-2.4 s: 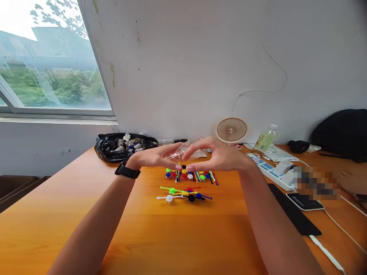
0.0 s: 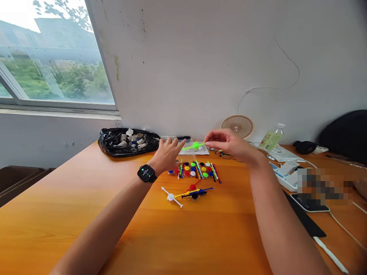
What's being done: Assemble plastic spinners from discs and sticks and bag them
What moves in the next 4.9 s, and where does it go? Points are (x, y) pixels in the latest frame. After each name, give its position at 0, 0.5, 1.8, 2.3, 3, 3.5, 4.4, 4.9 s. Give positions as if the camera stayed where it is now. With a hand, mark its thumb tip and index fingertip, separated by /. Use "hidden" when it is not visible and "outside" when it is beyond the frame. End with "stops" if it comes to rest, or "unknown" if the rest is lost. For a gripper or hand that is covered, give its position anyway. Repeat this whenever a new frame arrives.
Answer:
clear zip bag: (186, 151) (191, 149) (196, 142) (195, 144) (194, 144) (194, 144) (194, 145) (189, 141)
red plastic spinner: (193, 187) (193, 187) (193, 187) (193, 186) (194, 174) (215, 134) (185, 148) (180, 145)
left hand: (181, 161)/(186, 140) (188, 160)/(191, 137) (189, 149)/(191, 129) (188, 151)/(192, 132) (186, 150)/(190, 132) (187, 151)/(191, 133) (187, 150)/(191, 132) (183, 146)/(185, 128)
right hand: (206, 145)/(206, 146) (203, 145)/(201, 145) (208, 141)/(208, 137) (200, 182)/(197, 180) (202, 173)/(204, 173) (221, 132)/(223, 135) (205, 134)/(203, 138) (184, 200)/(192, 191)

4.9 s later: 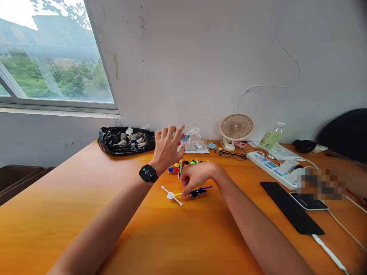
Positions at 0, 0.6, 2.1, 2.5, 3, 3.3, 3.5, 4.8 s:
clear zip bag: (189, 140) (189, 140) (192, 147) (193, 145) (194, 154) (191, 159) (185, 159) (166, 166)
green plastic spinner: hidden hidden hidden hidden (200, 160) (196, 164) (186, 167) (165, 174)
red plastic spinner: (179, 144) (180, 143) hidden hidden (197, 164) (194, 167) (183, 170) (161, 176)
white plastic spinner: (170, 196) (166, 199) (193, 143) (194, 149) (194, 159) (189, 163) (179, 167) hidden
left hand: (183, 145)/(185, 127) (183, 144)/(184, 127) (189, 152)/(193, 135) (188, 151)/(190, 134) (194, 144)/(194, 131) (188, 146)/(186, 145) (180, 149)/(178, 150) (158, 154)/(160, 156)
right hand: (184, 198)/(191, 190) (175, 206)/(180, 201) (195, 142)/(191, 142) (196, 143)/(193, 141) (201, 138)/(195, 142) (199, 143)/(194, 144) (197, 144)/(197, 145) (190, 191)/(191, 188)

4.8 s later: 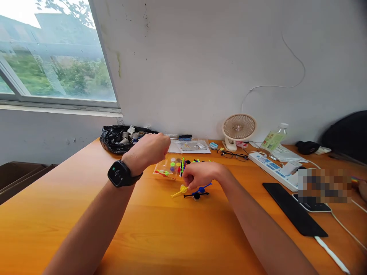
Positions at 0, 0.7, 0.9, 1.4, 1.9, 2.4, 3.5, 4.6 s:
clear zip bag: (168, 165) (181, 167) (182, 168) (181, 172) (177, 174) (175, 175) (182, 170) (181, 171)
green plastic spinner: (167, 173) (181, 177) (182, 179) (180, 180) hidden hidden (179, 175) (179, 175)
yellow plastic spinner: (183, 189) (191, 150) (189, 161) (187, 176) hidden hidden (186, 174) (185, 175)
black plastic spinner: (197, 196) (197, 196) (197, 196) (197, 196) (193, 198) (189, 201) hidden (180, 173)
blue plastic spinner: (201, 190) (201, 190) (201, 190) (201, 190) (201, 190) (201, 190) (201, 190) (203, 179)
left hand: (160, 153)/(162, 155) (171, 161)/(173, 162) (174, 163)/(175, 164) (175, 165)/(174, 166) (170, 162)/(173, 165) (171, 161)/(174, 165) stops
right hand: (192, 191)/(193, 188) (201, 149)/(199, 153) (199, 156)/(198, 162) (197, 171)/(193, 174) (197, 209)/(189, 203) (187, 201)/(186, 196) (189, 153)/(193, 160) (208, 178)/(211, 177)

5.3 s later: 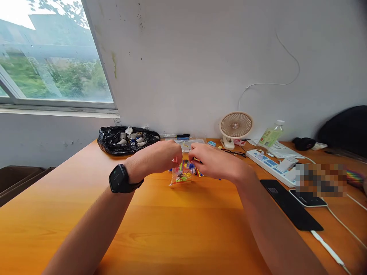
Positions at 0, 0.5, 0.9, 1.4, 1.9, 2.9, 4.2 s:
clear zip bag: (182, 171) (181, 168) (192, 165) (189, 185) (181, 193) (186, 198) (183, 193)
green plastic spinner: (180, 178) (182, 177) (194, 177) (191, 196) (184, 201) (188, 205) (186, 201)
red plastic spinner: hidden hidden hidden (183, 198) (182, 206) hidden (182, 205)
white plastic spinner: hidden hidden hidden hidden hidden (180, 208) (179, 200)
yellow plastic spinner: hidden hidden hidden (193, 191) (188, 199) (193, 202) (191, 197)
black plastic spinner: (176, 172) (176, 172) hidden hidden hidden (185, 199) (183, 193)
blue plastic spinner: (190, 167) (186, 170) (193, 166) (188, 183) (184, 189) stops
left hand: (174, 163)/(177, 167) (171, 157)/(172, 161) (176, 143)/(180, 135) (188, 184)/(191, 169) (185, 193)/(184, 173) (180, 200)/(171, 200) (185, 183)/(187, 181)
right hand: (194, 164)/(199, 170) (196, 163)/(192, 165) (201, 155)/(195, 158) (200, 170)/(197, 169) (192, 179)/(193, 180) (191, 178)/(190, 177) (193, 176)/(191, 176)

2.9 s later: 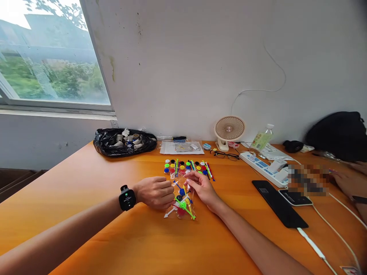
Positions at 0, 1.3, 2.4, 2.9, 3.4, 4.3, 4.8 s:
red plastic spinner: hidden (176, 204) (175, 213) (175, 211) (175, 214) (177, 213) (175, 210)
white plastic spinner: (175, 208) (174, 199) (172, 207) (173, 205) (171, 209) (173, 207) (171, 204)
left hand: (175, 200)/(167, 200) (180, 183)/(182, 181) (171, 173)/(172, 171) (167, 170)/(171, 173) (177, 177)/(177, 175) (173, 177)/(172, 178) (169, 173)/(172, 174)
right hand: (186, 179)/(185, 178) (187, 176)/(186, 176) (191, 174)/(187, 171) (193, 174)/(189, 177) (188, 178)/(188, 170) (188, 175)/(187, 176) (192, 176)/(188, 176)

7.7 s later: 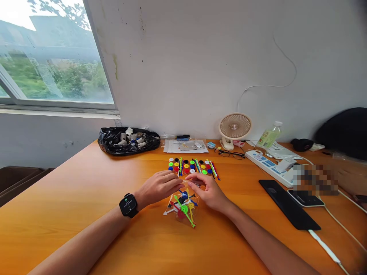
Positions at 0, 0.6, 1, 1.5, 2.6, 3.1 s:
clear zip bag: (182, 202) (182, 200) (186, 198) (183, 198) (184, 199) (185, 193)
green plastic spinner: (185, 209) (185, 207) (190, 207) (186, 207) (188, 207) (188, 198)
red plastic spinner: (181, 215) (182, 213) (188, 213) (183, 214) (185, 214) (185, 203)
white plastic spinner: (177, 207) (177, 206) (182, 208) (179, 207) (180, 207) (180, 198)
yellow plastic spinner: (189, 205) (190, 202) (195, 203) (192, 203) (193, 204) (192, 196)
black plastic spinner: (181, 200) (181, 199) (185, 200) (182, 199) (184, 199) (184, 191)
blue plastic spinner: (184, 196) (184, 194) (187, 194) (184, 193) (186, 194) (186, 186)
left hand: (181, 187)/(183, 183) (179, 181)/(180, 179) (180, 177)/(180, 179) (179, 177)/(178, 177) (182, 180)/(181, 178) (176, 175)/(178, 174)
right hand: (188, 182)/(185, 181) (189, 181)/(188, 178) (192, 175)/(190, 175) (192, 179)/(190, 176) (189, 180)/(188, 183) (196, 177)/(193, 178)

